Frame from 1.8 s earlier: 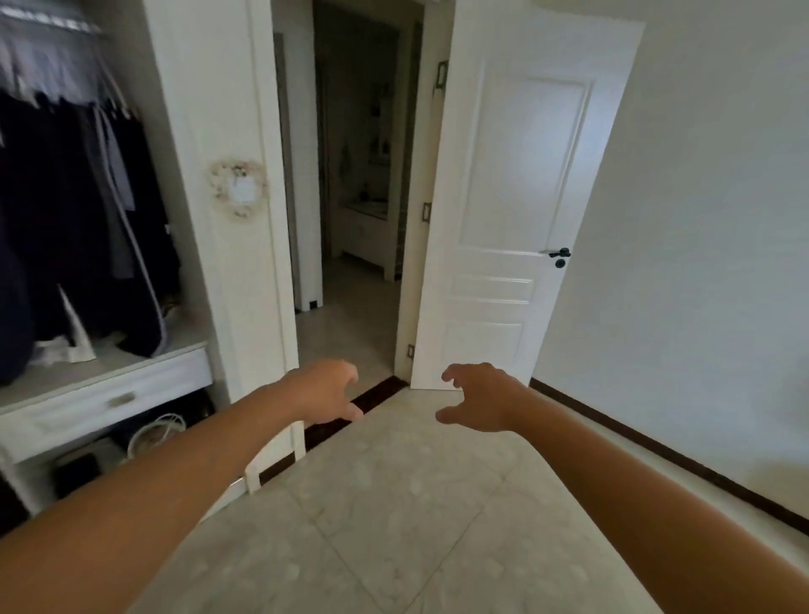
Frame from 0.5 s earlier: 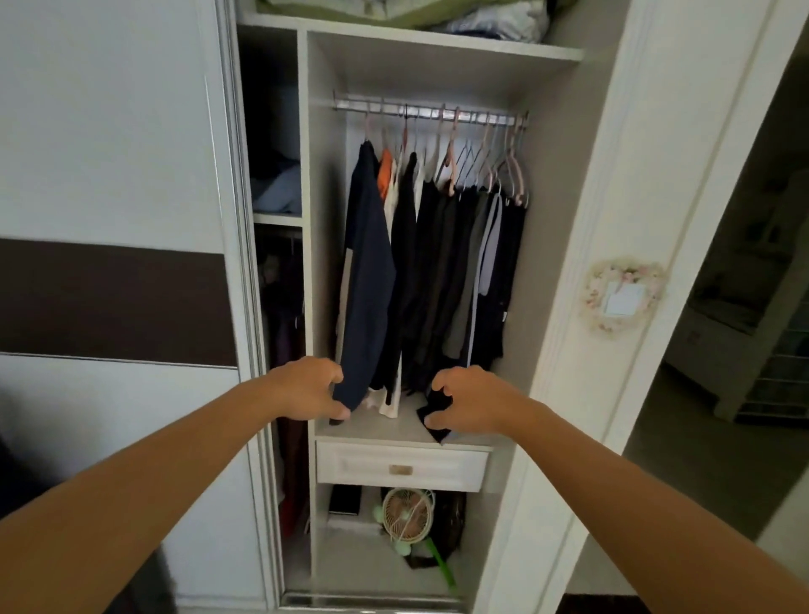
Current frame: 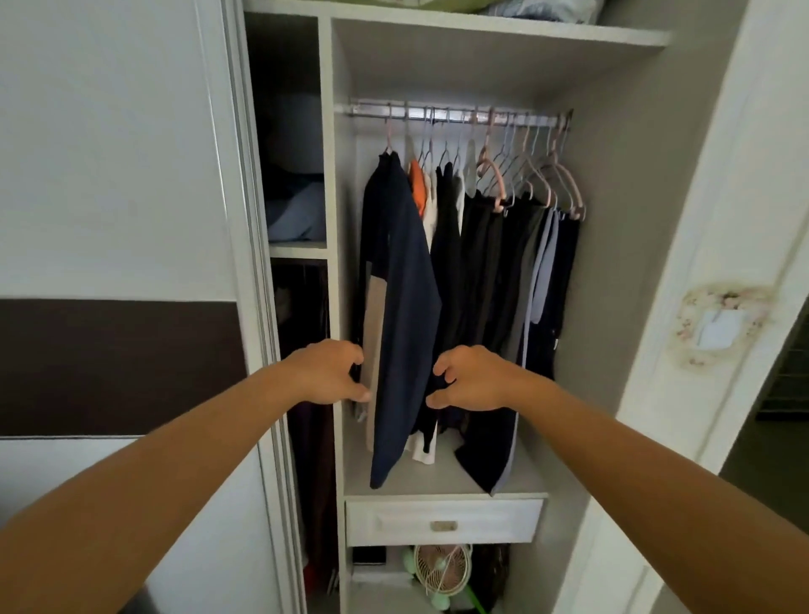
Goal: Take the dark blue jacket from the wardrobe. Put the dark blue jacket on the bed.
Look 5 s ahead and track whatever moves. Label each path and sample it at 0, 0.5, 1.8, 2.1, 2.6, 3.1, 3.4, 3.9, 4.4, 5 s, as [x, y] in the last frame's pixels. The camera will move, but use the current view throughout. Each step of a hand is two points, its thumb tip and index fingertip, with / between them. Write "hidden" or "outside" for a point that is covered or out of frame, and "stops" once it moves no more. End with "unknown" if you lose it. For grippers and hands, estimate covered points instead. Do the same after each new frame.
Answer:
dark blue and beige jacket on a pink hanger: [397, 317] [397, 317] [407, 288] [408, 280] [425, 298] [441, 334] [461, 357] [560, 424] outside hidden
left hand: [373, 393]/[363, 351] [376, 299]/[367, 270] [380, 203]/[368, 199] [379, 202]/[369, 199] [385, 200]/[374, 194] [404, 204]/[394, 177] [414, 205]/[401, 206] [538, 230]/[515, 239] outside unknown
right hand: [424, 399]/[432, 364] [399, 282]/[406, 264] [402, 168]/[403, 156] [411, 150]/[410, 149] [439, 161]/[444, 171] [479, 198]/[491, 200] [517, 229]/[532, 236] [696, 261]/[698, 291] outside unknown

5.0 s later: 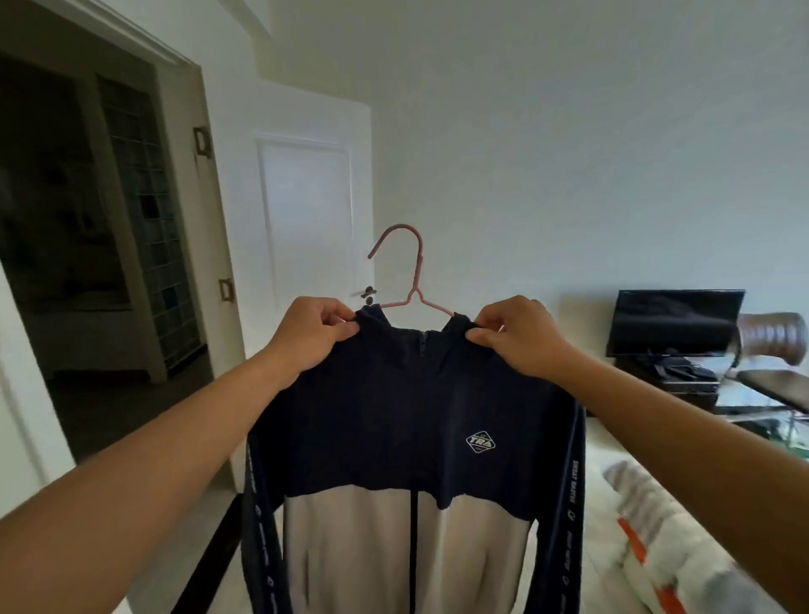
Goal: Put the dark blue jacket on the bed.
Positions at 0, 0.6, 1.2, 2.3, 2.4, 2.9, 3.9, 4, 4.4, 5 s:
dark blue and beige jacket on a pink hanger: [415, 475] [566, 422] [695, 428] outside outside outside outside outside outside [804, 602]
left hand: [358, 325]/[360, 321] [544, 307]/[547, 305] [685, 334]/[687, 332] outside outside outside outside outside outside outside
right hand: [467, 331]/[476, 339] [643, 330]/[645, 336] [798, 376]/[806, 384] outside outside outside outside outside outside outside

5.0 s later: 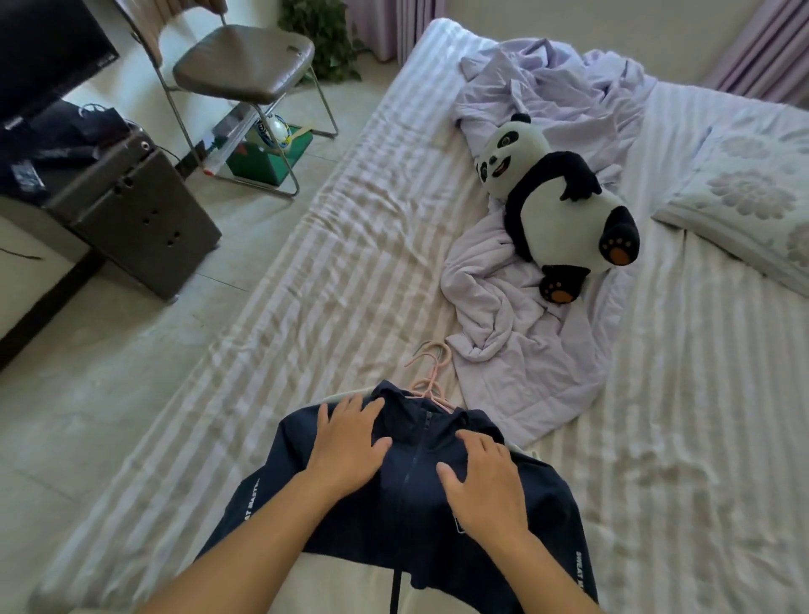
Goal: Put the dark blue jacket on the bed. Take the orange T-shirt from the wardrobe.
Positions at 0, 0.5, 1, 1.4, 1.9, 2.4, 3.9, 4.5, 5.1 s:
left hand: [388, 429]/[381, 389] [270, 539]/[270, 464] unknown
right hand: [439, 456]/[458, 422] [351, 554]/[382, 473] unknown

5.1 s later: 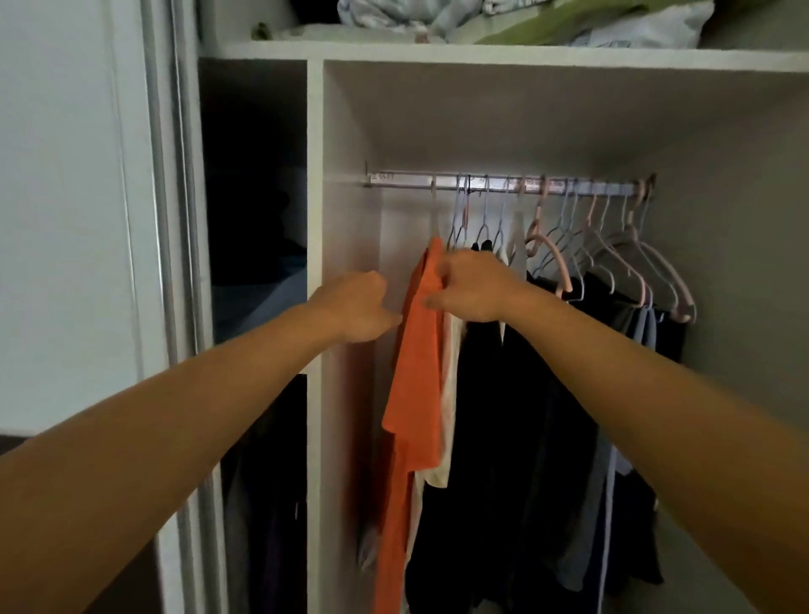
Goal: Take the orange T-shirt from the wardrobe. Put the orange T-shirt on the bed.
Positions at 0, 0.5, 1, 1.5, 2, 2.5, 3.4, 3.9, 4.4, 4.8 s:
orange T-shirt on a clear hanger: [412, 405] [413, 385] [416, 368] [427, 370] [453, 393] [482, 437] outside hidden hidden hidden
left hand: [398, 313]/[377, 299] [395, 281]/[383, 264] [397, 275]/[381, 271] [403, 286]/[391, 288] [421, 282]/[412, 270] [447, 294]/[454, 265] outside unknown
right hand: [427, 299]/[446, 298] [418, 266]/[428, 266] [447, 243]/[449, 237] [470, 238]/[470, 241] [510, 254]/[527, 269] [578, 301]/[595, 316] unknown

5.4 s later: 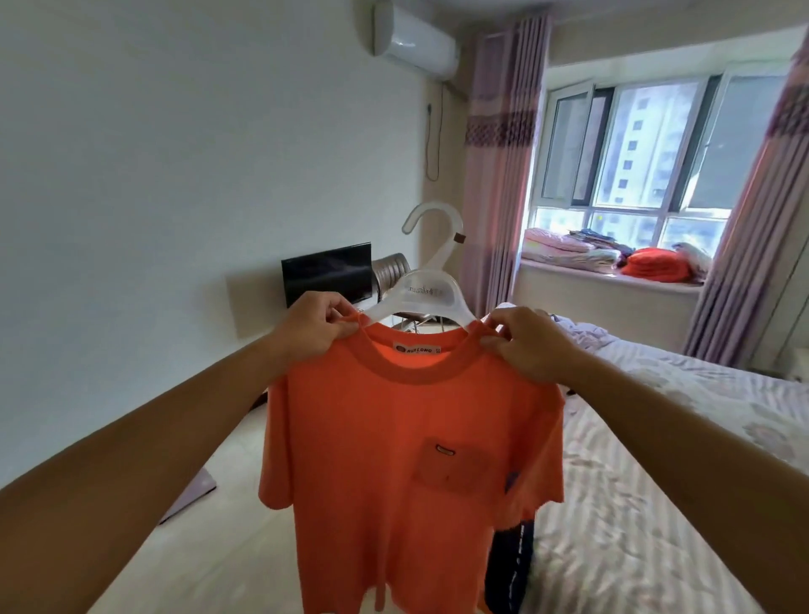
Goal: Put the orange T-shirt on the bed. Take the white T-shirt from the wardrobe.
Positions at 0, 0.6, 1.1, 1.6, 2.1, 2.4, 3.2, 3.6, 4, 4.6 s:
orange T-shirt on a clear hanger: [402, 468] [457, 374] [434, 358] [450, 372] [464, 392] [464, 407] [457, 434] [445, 435] stops
left hand: [360, 322]/[359, 320] [425, 326]/[419, 326] [424, 333]/[422, 332] [436, 355]/[433, 354] [448, 378]/[451, 368] [451, 392]/[453, 379] [450, 415]/[450, 402] [462, 408]/[460, 396] [450, 379]/[446, 368] [398, 333]/[396, 319]
right hand: [479, 337]/[475, 335] [492, 344]/[496, 343] [480, 348]/[482, 347] [484, 366]/[486, 365] [493, 382]/[493, 381] [492, 396]/[490, 394] [483, 420]/[495, 414] [485, 409]/[493, 402] [470, 372]/[476, 367] [423, 336]/[430, 325]

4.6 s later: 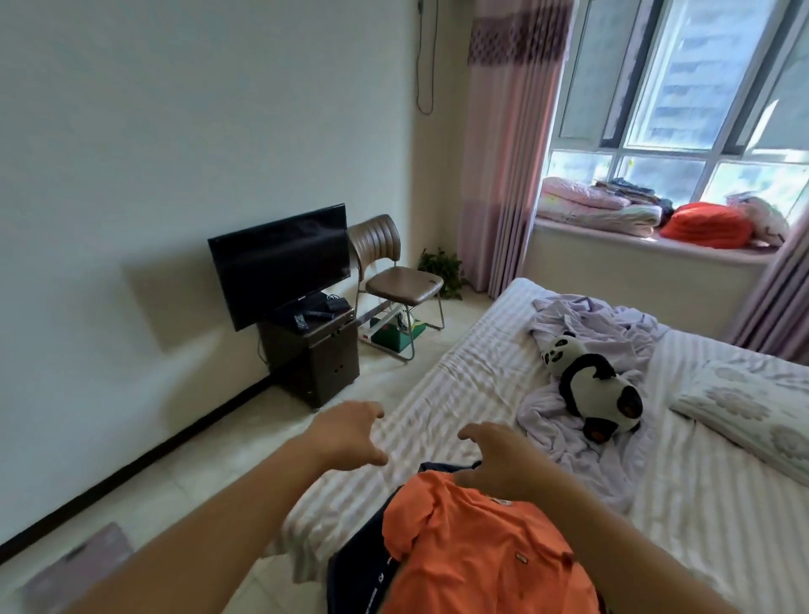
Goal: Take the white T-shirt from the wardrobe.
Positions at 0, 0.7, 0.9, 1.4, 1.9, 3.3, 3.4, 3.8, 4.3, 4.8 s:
left hand: [390, 456]/[383, 407] outside/[202, 567] outside unknown
right hand: [448, 471]/[456, 425] outside/[361, 508] outside unknown

